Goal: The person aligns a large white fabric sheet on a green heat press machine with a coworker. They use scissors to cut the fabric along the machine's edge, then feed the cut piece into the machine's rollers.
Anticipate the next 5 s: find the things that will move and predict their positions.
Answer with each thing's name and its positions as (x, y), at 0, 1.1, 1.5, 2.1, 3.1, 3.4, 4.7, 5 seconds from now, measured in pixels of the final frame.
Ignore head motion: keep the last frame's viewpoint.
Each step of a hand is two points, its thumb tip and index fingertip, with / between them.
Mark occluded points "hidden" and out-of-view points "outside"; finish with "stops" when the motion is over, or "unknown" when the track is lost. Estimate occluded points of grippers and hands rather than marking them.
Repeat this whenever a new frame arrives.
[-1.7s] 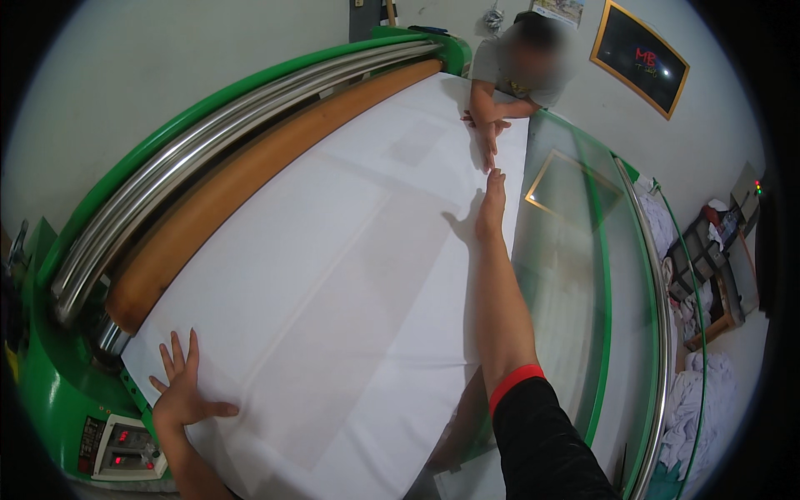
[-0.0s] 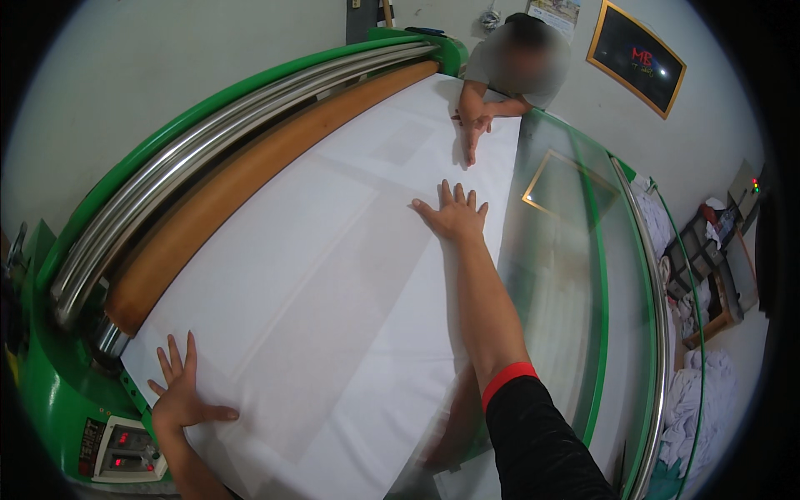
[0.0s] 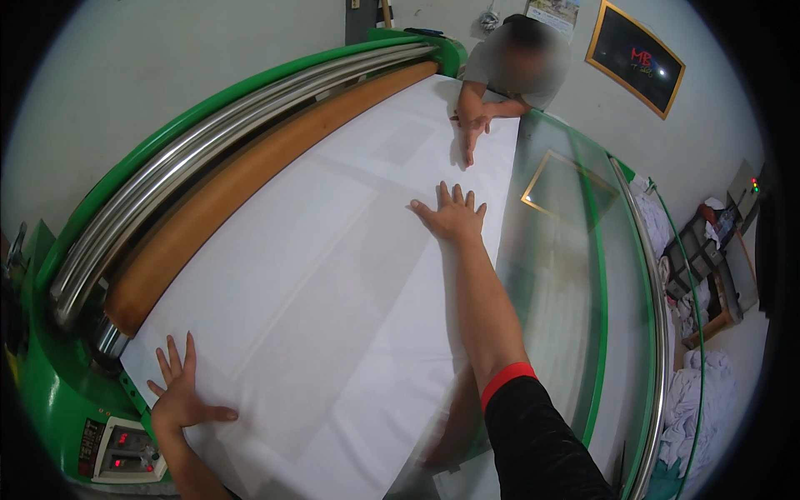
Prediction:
large white fabric sheet: (340, 271) (317, 260) (316, 263) (314, 265) (309, 270) (311, 270) (310, 267) (306, 263)
left hand: (233, 433)/(182, 336) (237, 381)/(186, 323) (238, 394)/(183, 329) (241, 405)/(183, 330) (236, 429)/(183, 334) (228, 398)/(169, 331) (245, 401)/(189, 325) (254, 395)/(187, 308)

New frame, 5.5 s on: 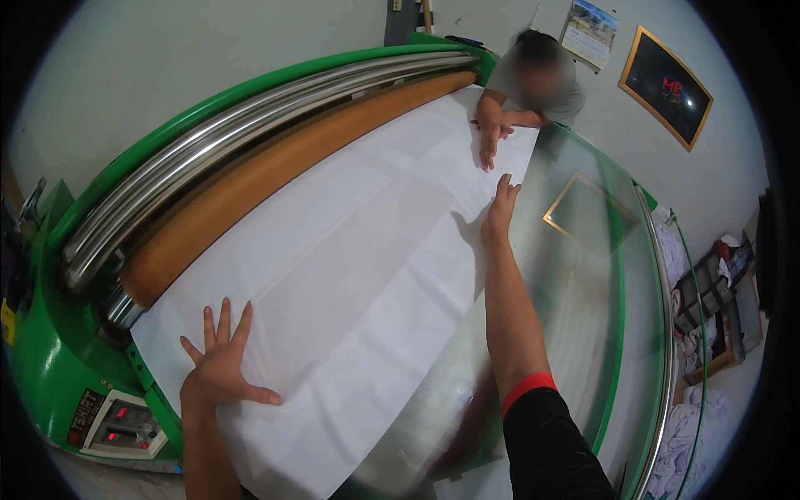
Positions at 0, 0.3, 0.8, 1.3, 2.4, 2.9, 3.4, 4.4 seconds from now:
large white fabric sheet: (350, 256) (349, 256) (350, 253) (357, 246) (342, 242) (333, 238) (336, 241) (325, 260)
left hand: (278, 417)/(240, 309) (279, 420)/(239, 313) (292, 436)/(256, 335) outside/(300, 435) unknown
right hand: (508, 173)/(517, 186) (511, 174)/(516, 186) (429, 212)/(461, 188) (434, 220)/(462, 194) (426, 224)/(447, 192) (406, 231)/(424, 200) unknown

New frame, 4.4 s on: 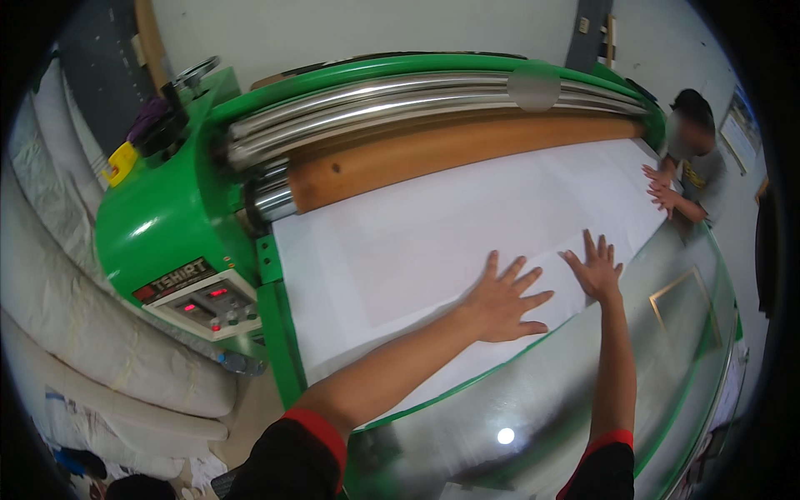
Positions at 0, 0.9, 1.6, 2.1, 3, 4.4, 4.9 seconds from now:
large white fabric sheet: (481, 242) hidden (520, 219) (514, 222) hidden hidden hidden

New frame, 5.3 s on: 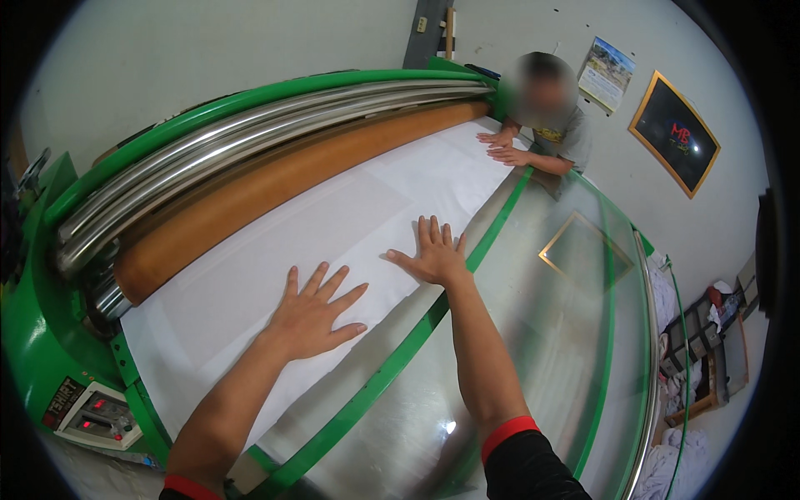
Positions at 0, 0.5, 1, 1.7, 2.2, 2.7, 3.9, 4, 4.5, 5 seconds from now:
large white fabric sheet: (340, 242) (339, 242) (338, 241) (337, 241) (330, 239) (325, 250) (320, 231) (323, 229) (320, 231) (318, 234)
right hand: (387, 257)/(424, 219) (386, 256)/(423, 222) (388, 250)/(420, 223) (395, 246)/(418, 223) (403, 244)/(421, 223) (385, 223)/(413, 197) (374, 229)/(407, 204) (375, 230)/(409, 204) unknown

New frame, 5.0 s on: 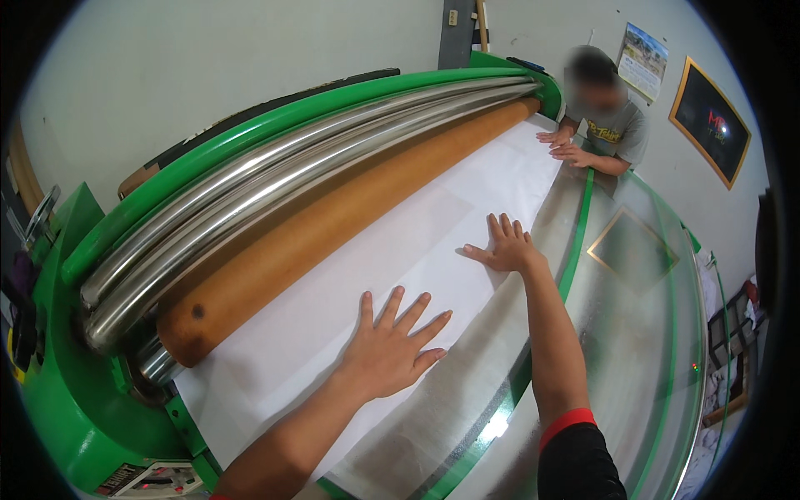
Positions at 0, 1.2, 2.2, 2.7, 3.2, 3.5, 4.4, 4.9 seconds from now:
large white fabric sheet: (400, 262) (400, 258) (402, 251) (395, 250) (394, 249) (390, 251) (368, 288) (374, 270)
left hand: (440, 352)/(443, 311) (432, 359)/(432, 312) (424, 351)/(423, 303) (424, 350)/(421, 300) (424, 342)/(413, 291) (419, 342)/(411, 294) (424, 331)/(414, 285) (408, 324)/(404, 284)

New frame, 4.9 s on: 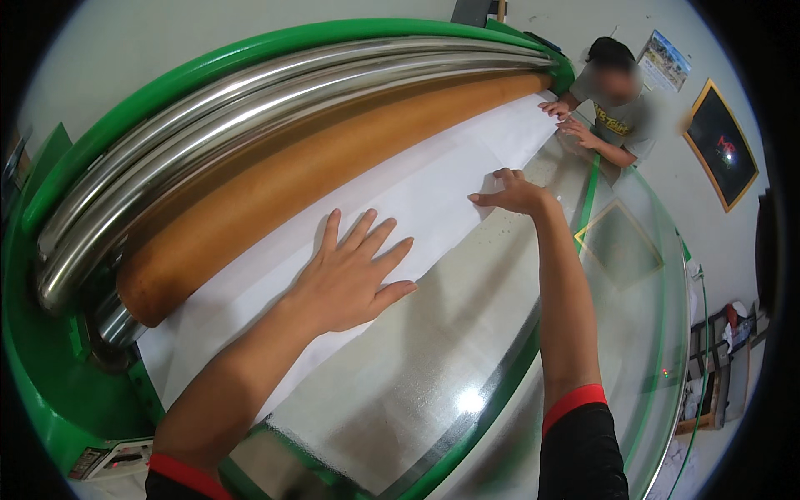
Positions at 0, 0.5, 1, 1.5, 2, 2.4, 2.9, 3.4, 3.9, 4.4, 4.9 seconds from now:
large white fabric sheet: (369, 221) (361, 219) (344, 238) (364, 209) (359, 219) (319, 261) (326, 257) (351, 230) (376, 214) stops
left hand: (406, 285)/(404, 240) (396, 280)/(400, 239) (393, 255)/(395, 249) (371, 251)/(380, 247) (331, 259)/(341, 235) (290, 398)/(253, 327) (312, 434)/(275, 346) (302, 428)/(263, 347) (285, 417)/(239, 342) (292, 421)/(239, 344) (276, 410)/(240, 335)
right hand: (470, 201)/(498, 176) (470, 203)/(501, 174) (475, 196)/(507, 168) (460, 199)/(494, 181) (460, 198)/(492, 178) (464, 190)/(497, 164) (467, 187)/(496, 162) (457, 194)/(485, 174) (450, 201)/(478, 184) (445, 199)/(471, 182) (442, 199)/(465, 181)

